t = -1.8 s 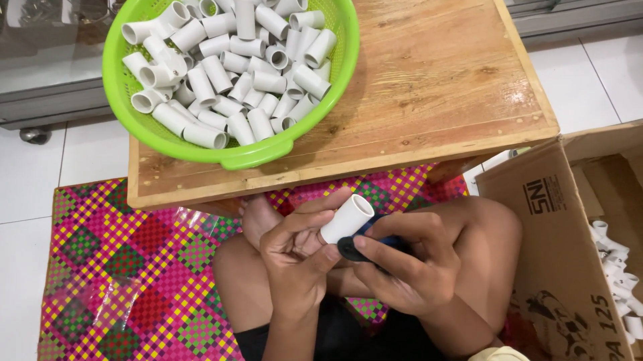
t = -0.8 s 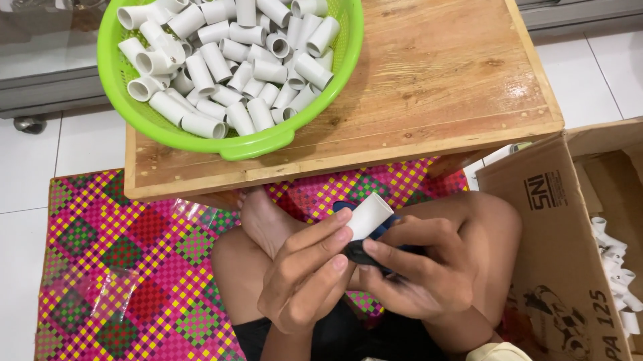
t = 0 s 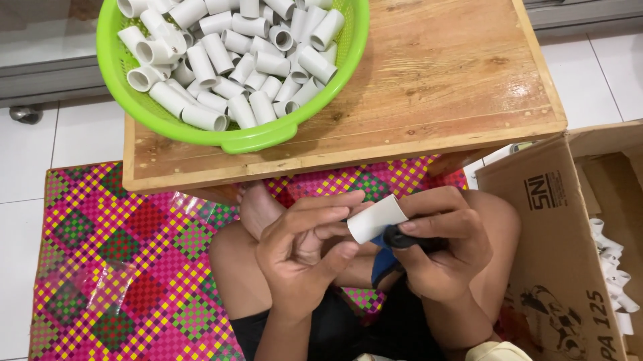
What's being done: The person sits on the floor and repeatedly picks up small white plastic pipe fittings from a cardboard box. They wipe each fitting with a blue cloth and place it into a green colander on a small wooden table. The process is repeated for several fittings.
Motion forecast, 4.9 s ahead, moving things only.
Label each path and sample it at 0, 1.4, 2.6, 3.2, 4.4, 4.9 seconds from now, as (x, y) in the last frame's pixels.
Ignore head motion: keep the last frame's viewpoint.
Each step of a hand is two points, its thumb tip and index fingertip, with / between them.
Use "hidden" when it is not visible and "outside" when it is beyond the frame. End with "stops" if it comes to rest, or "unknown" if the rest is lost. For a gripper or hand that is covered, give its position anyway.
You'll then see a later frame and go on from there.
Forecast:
white plastic pipe fitting: (377, 219) (349, 227) (341, 218) (353, 215) (329, 213) (336, 225)
blue cloth with black edging: (394, 251) (382, 240) (383, 226) (398, 226) (373, 193) (364, 265)
left hand: (353, 243)/(345, 219) (350, 259)/(345, 211) (360, 236)/(334, 205) (366, 248)/(338, 214) (335, 224)/(305, 197) (333, 236)/(320, 224)
right hand: (395, 238)/(410, 230) (366, 255)/(367, 239) (371, 227)/(371, 210) (388, 227)/(388, 218) (364, 234)/(367, 224) (362, 217)/(364, 216)

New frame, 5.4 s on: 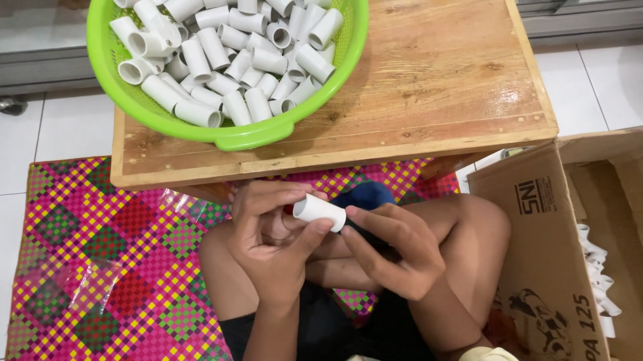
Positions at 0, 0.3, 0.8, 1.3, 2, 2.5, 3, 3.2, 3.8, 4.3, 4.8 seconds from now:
white plastic pipe fitting: (320, 213) (321, 209) (318, 227) (318, 212) (306, 207) (413, 250) (522, 294) outside outside hidden hidden
blue cloth with black edging: (366, 204) (363, 221) (358, 255) (365, 209) (340, 274) (391, 212) (520, 321) outside outside (598, 339) (609, 348)
left hand: (330, 215)/(301, 197) (325, 220)/(295, 195) (322, 239)/(296, 234) (329, 227)/(338, 222) (334, 236)/(339, 213) (348, 238)/(366, 212) (545, 321)/(566, 325) outside outside (569, 276)/(562, 272) outside
right hand: (345, 233)/(347, 229) (348, 225)/(352, 216) (369, 212)/(365, 202) (358, 231)/(353, 220) (339, 233)/(353, 221) (383, 230)/(374, 221) (559, 311)/(540, 272) outside/(637, 354) outside (620, 309)/(628, 294) (622, 309)/outside

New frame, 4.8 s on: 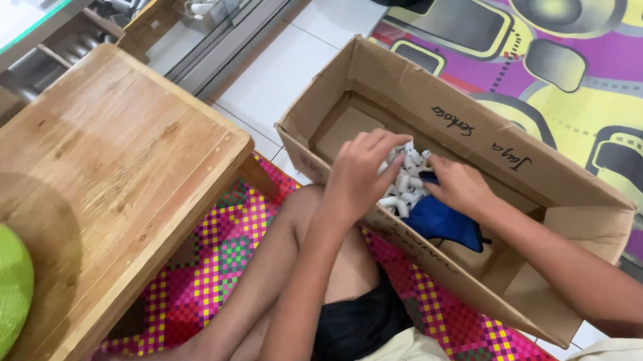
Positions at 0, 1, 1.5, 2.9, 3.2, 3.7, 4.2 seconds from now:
blue cloth with black edging: (442, 219) outside (135, 355) outside outside outside (133, 358)
left hand: (396, 160)/(404, 143) outside outside outside outside outside outside
right hand: (425, 187)/(427, 165) (76, 356)/(65, 323) (131, 308)/(115, 294) outside outside outside outside/(117, 349)

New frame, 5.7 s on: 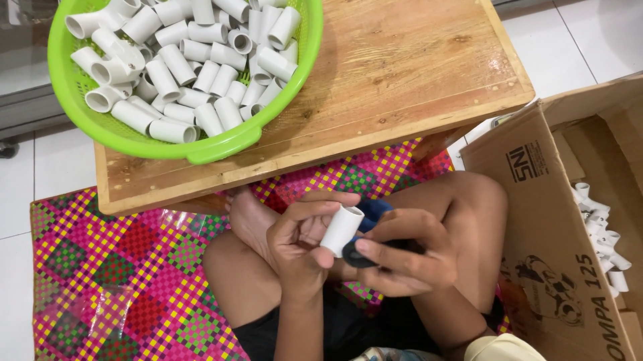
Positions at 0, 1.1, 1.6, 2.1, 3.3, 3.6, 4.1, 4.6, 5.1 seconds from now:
blue cloth with black edging: (374, 235) (372, 237) (377, 235) (388, 241) (386, 235) (376, 246) (376, 238) (378, 238) (386, 226)
white plastic pipe fitting: (342, 231) (341, 238) (344, 236) (357, 253) (357, 233) (352, 231) (349, 211) (346, 226) (358, 234)
left hand: (330, 259)/(336, 209) (321, 273)/(334, 211) (324, 264)/(341, 209) (347, 289)/(343, 223) (347, 256)/(337, 219) (342, 254)/(342, 213) (348, 237)/(334, 201) (357, 255)/(325, 214) (379, 264)/(350, 212)
right hand: (360, 258)/(366, 245) (358, 262)/(365, 253) (369, 247)/(372, 230) (379, 236)/(386, 222) (378, 233)/(383, 217) (375, 258)/(374, 239) (380, 249)/(373, 227) (373, 236)/(371, 219) (381, 222)/(384, 207)

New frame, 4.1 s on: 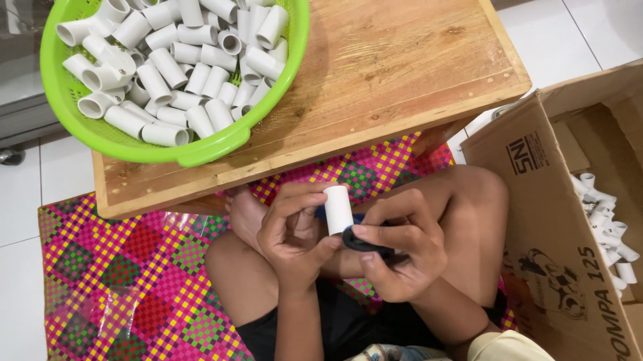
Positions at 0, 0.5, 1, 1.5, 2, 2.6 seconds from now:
blue cloth with black edging: (366, 237) (368, 237) (376, 224) (370, 219) (364, 228) (363, 241)
white plastic pipe fitting: (339, 211) (336, 226) (348, 233) (340, 227) (342, 216) (339, 218)
left hand: (337, 237)/(323, 201) (346, 254)/(314, 213) (369, 263)/(340, 211) (363, 256)/(327, 216) (355, 245)/(330, 217) (337, 244)/(319, 208)
right hand: (369, 248)/(363, 226) (363, 235)/(361, 218) (371, 220)/(374, 205) (361, 217)/(362, 203) (361, 229)/(358, 217) (355, 241)/(355, 231)

